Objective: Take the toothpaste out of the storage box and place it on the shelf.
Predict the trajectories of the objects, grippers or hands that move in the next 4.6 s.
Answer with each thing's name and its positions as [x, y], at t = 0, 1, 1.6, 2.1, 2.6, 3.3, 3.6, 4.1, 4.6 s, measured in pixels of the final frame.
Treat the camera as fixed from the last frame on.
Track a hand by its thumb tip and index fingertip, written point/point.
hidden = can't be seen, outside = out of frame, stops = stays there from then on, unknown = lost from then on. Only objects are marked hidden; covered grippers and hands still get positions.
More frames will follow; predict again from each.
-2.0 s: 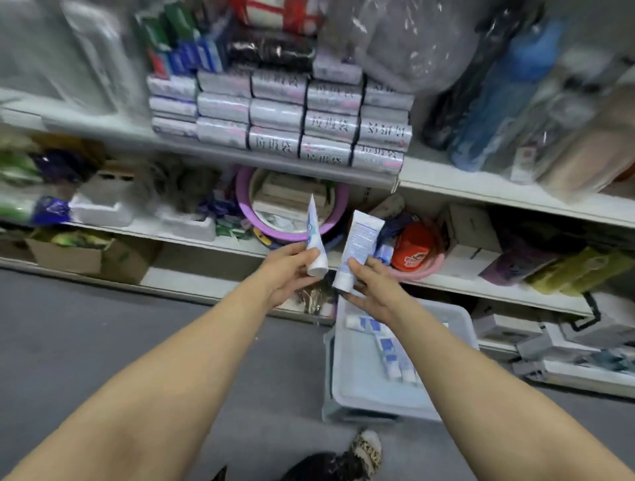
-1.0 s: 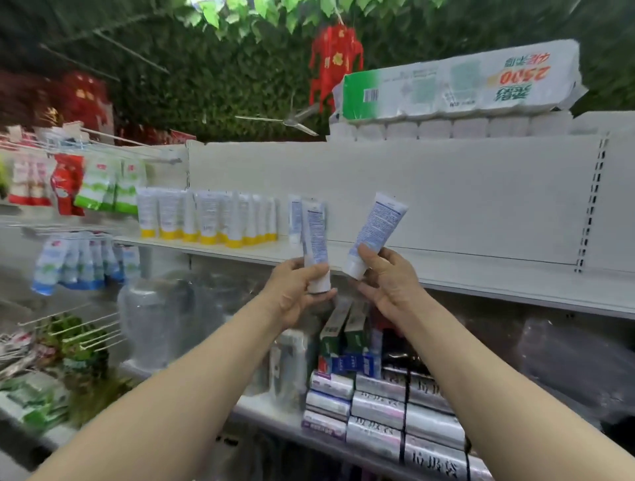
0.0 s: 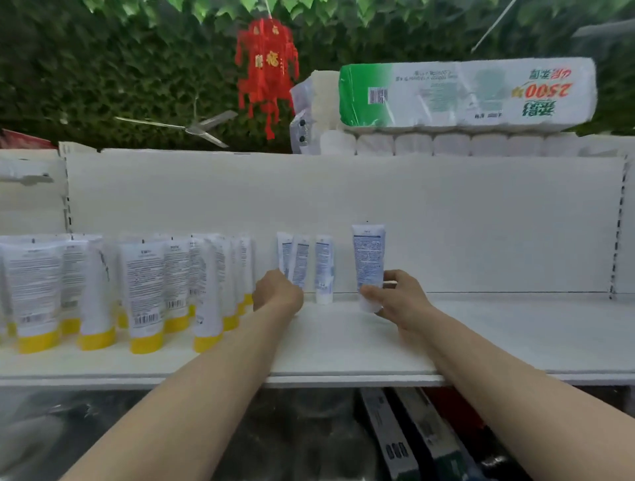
white and blue toothpaste tube: [299, 264] [287, 267] stops
white and blue toothpaste tube: [369, 264] [331, 268] [330, 272] stops
left hand: [294, 290]/[286, 287] [295, 297]/[280, 297] [296, 299]/[279, 298] [294, 299]/[279, 296] [295, 298]/[277, 295] [293, 298]/[274, 292] [294, 298]/[272, 291] [293, 299]/[274, 290] [294, 300]/[265, 287]
right hand: [358, 288]/[373, 279] [320, 287]/[341, 281] [320, 298]/[339, 294] [318, 302]/[339, 296] [317, 303]/[338, 295] [316, 302]/[335, 296] [317, 302]/[335, 296] [318, 303]/[336, 296] [328, 300]/[351, 285]

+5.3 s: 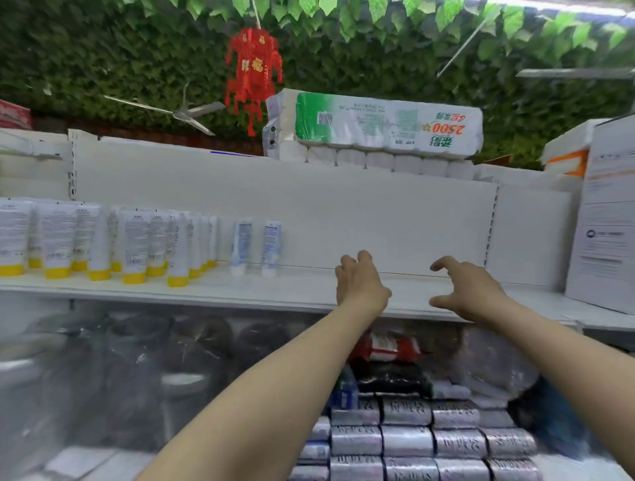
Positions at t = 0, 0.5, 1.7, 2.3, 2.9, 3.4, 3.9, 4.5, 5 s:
white and blue toothpaste tube: hidden hidden outside outside outside outside outside [307, 385] [246, 247]
white and blue toothpaste tube: hidden hidden outside outside outside outside outside [386, 393] [311, 237]
left hand: [385, 289]/[368, 260] outside/[619, 397] outside outside outside outside outside [333, 416]/[323, 397] [265, 274]/[243, 270]
right hand: [431, 302]/[434, 270] outside outside outside outside outside outside [381, 425]/[372, 409] [299, 259]/[295, 253]

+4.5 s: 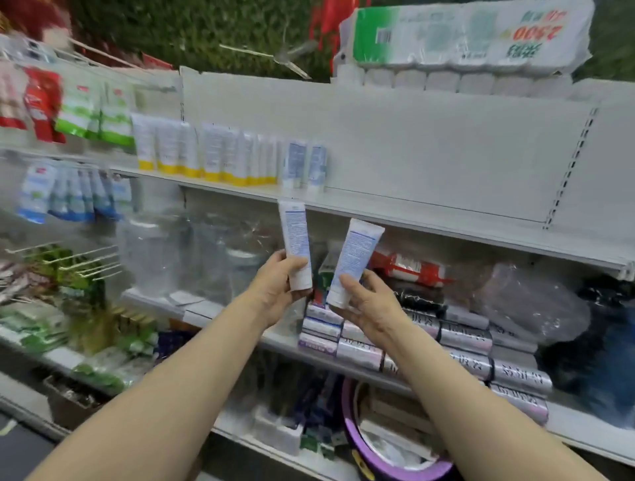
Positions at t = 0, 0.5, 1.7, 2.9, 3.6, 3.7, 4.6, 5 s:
white and blue toothpaste tube: [296, 244] [276, 149] [284, 158] stops
white and blue toothpaste tube: [354, 261] [328, 143] [344, 155] [346, 168] [346, 168] [347, 168] [345, 167] [341, 166]
left hand: [306, 262]/[305, 253] [287, 170]/[272, 166] [285, 172]/[274, 171] stops
right hand: [340, 276]/[343, 271] [314, 160]/[315, 158] [332, 167]/[346, 165] [336, 179]/[352, 178] [334, 182]/[349, 185] [335, 182]/[349, 186] [334, 179]/[345, 187] [337, 178]/[347, 187]

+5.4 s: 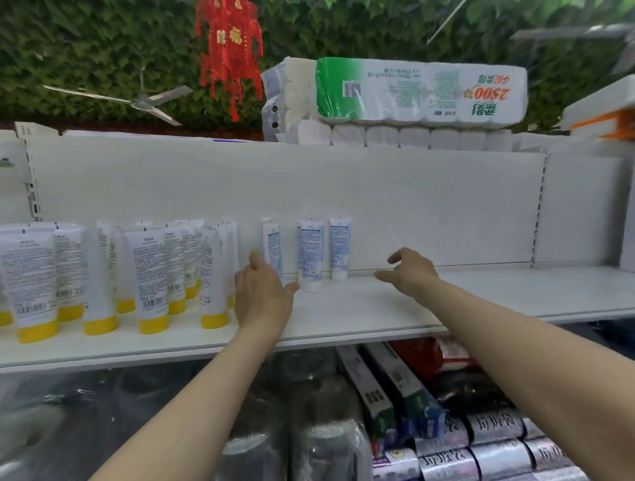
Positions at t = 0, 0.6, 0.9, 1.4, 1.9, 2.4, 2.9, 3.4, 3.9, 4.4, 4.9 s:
white and blue toothpaste tube: hidden hidden hidden outside outside outside outside outside outside outside [515, 368]
white and blue toothpaste tube: hidden hidden hidden outside outside outside outside outside outside outside [580, 364]
left hand: [296, 281]/[256, 255] [443, 323]/[397, 269] outside outside outside outside outside outside outside outside [584, 415]/[538, 385]
right hand: [376, 269]/[391, 260] [535, 311]/[540, 283] outside outside outside outside outside outside outside outside [604, 416]/[564, 387]

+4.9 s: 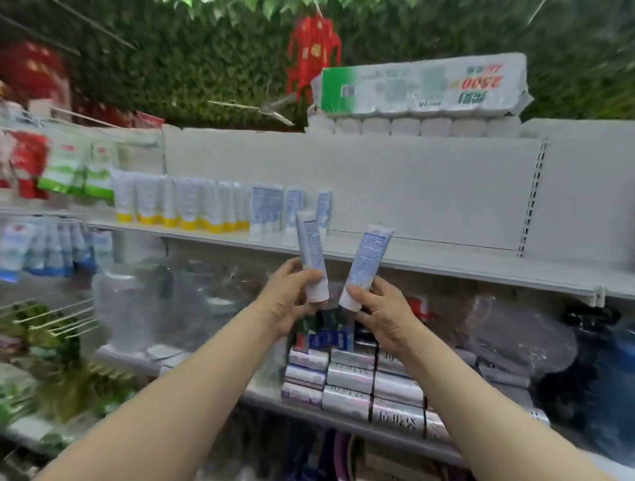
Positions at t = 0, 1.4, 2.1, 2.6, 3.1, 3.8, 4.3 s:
white and blue toothpaste tube: [313, 255] [281, 202] [286, 205] [286, 205] [286, 205] [284, 206] [271, 194]
white and blue toothpaste tube: [365, 267] [317, 202] [313, 208] [314, 207] [313, 207] stops
left hand: [323, 276]/[318, 264] [288, 218]/[283, 212] [290, 222]/[281, 216] [290, 222]/[280, 216] [290, 223]/[281, 217] [289, 222]/[280, 216] [303, 212]/[290, 194]
right hand: [348, 287]/[349, 278] [310, 216]/[322, 213] [305, 226]/[318, 226] [307, 227]/[322, 226] [309, 227]/[322, 227] [307, 221]/[329, 218] [359, 228]/[379, 215]

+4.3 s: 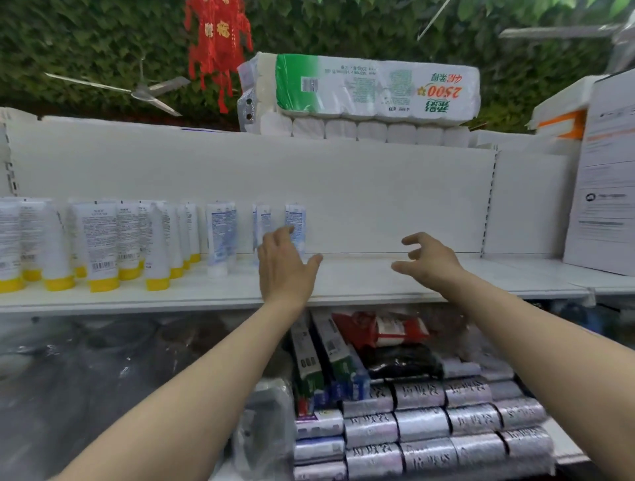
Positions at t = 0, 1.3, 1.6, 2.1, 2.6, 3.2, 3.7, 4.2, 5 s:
white and blue toothpaste tube: hidden outside outside outside outside outside outside [368, 469] [212, 239]
white and blue toothpaste tube: hidden outside outside outside outside outside outside [477, 455] [319, 221]
left hand: [319, 250]/[290, 225] outside outside outside outside outside outside outside [234, 265]/[208, 261]
right hand: [392, 263]/[404, 242] outside outside outside outside outside outside outside [307, 249]/[317, 240]

